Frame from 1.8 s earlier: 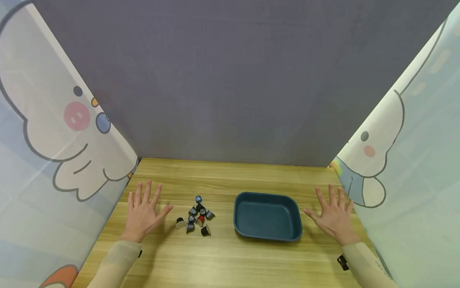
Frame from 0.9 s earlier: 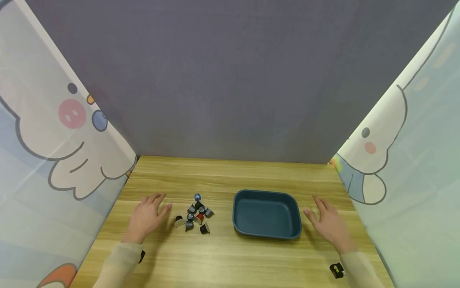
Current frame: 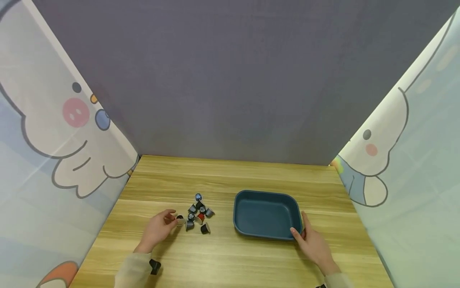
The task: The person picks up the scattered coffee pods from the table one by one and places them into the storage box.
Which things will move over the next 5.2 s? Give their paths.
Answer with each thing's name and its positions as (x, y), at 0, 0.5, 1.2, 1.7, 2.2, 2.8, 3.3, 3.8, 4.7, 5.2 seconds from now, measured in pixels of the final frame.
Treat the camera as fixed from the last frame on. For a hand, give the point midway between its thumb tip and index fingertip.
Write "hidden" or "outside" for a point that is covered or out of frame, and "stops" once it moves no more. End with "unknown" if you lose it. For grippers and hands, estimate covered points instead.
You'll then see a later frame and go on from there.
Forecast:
black coffee pod: (180, 220) (180, 220) (180, 220) (180, 220) (179, 219) (180, 214) (185, 210) (192, 206) (209, 205) (221, 202)
left hand: (173, 221) (175, 225) (177, 225) (178, 225) (176, 224) (178, 219) (183, 215) (190, 209) (208, 209) (220, 206)

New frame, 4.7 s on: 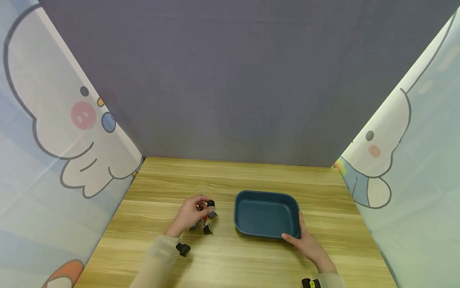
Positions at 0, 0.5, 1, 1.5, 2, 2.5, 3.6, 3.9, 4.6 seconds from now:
black coffee pod: (211, 205) (223, 203) (236, 196) (250, 194) (262, 196) (271, 200) (282, 210) (283, 211) (280, 213)
left hand: (210, 209) (222, 206) (237, 200) (252, 197) (264, 200) (274, 204) (286, 215) (285, 215) (283, 219)

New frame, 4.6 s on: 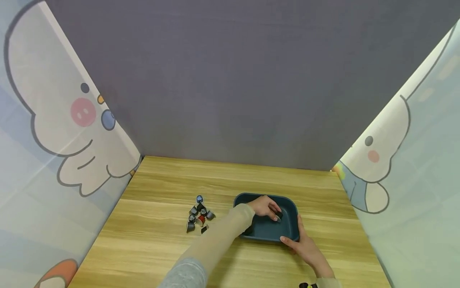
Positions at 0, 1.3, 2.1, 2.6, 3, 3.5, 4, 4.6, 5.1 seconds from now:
black coffee pod: (278, 216) (288, 225) stops
left hand: (282, 221) (284, 215) (278, 197) (251, 196) (228, 200) (203, 203) (189, 214) (187, 227) (191, 238)

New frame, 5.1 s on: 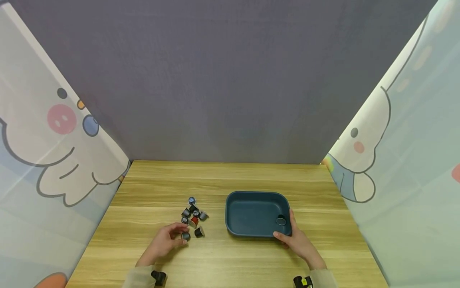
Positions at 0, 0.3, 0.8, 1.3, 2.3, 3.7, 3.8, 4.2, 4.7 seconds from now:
gray coffee pod: (185, 236) (185, 235) (182, 233) (179, 229) (180, 214) (206, 196) (208, 195) (219, 190) (232, 189)
left hand: (184, 240) (184, 241) (180, 241) (177, 235) (177, 219) (205, 201) (208, 199) (220, 194) (233, 192)

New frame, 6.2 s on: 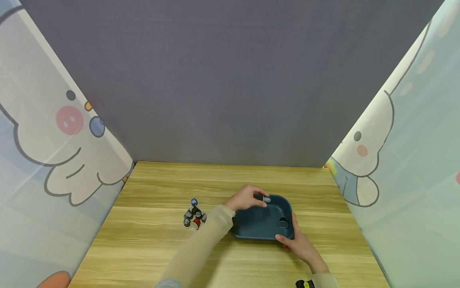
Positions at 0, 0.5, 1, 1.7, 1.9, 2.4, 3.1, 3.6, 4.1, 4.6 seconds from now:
gray coffee pod: (267, 199) (271, 204) (274, 206) (274, 212) (273, 213) (273, 213) (277, 210) stops
left hand: (269, 205) (275, 210) (278, 212) (277, 219) (277, 220) (277, 220) (279, 216) (282, 211) (279, 205) (273, 201)

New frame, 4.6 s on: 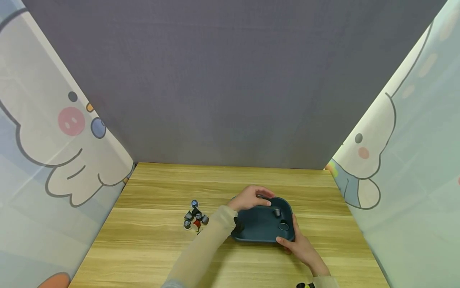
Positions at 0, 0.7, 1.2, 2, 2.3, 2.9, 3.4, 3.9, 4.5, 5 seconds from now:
left hand: (274, 203) (256, 199) (235, 202) (200, 214) (196, 223) (199, 236) (199, 238) (202, 240) (203, 244) (204, 246)

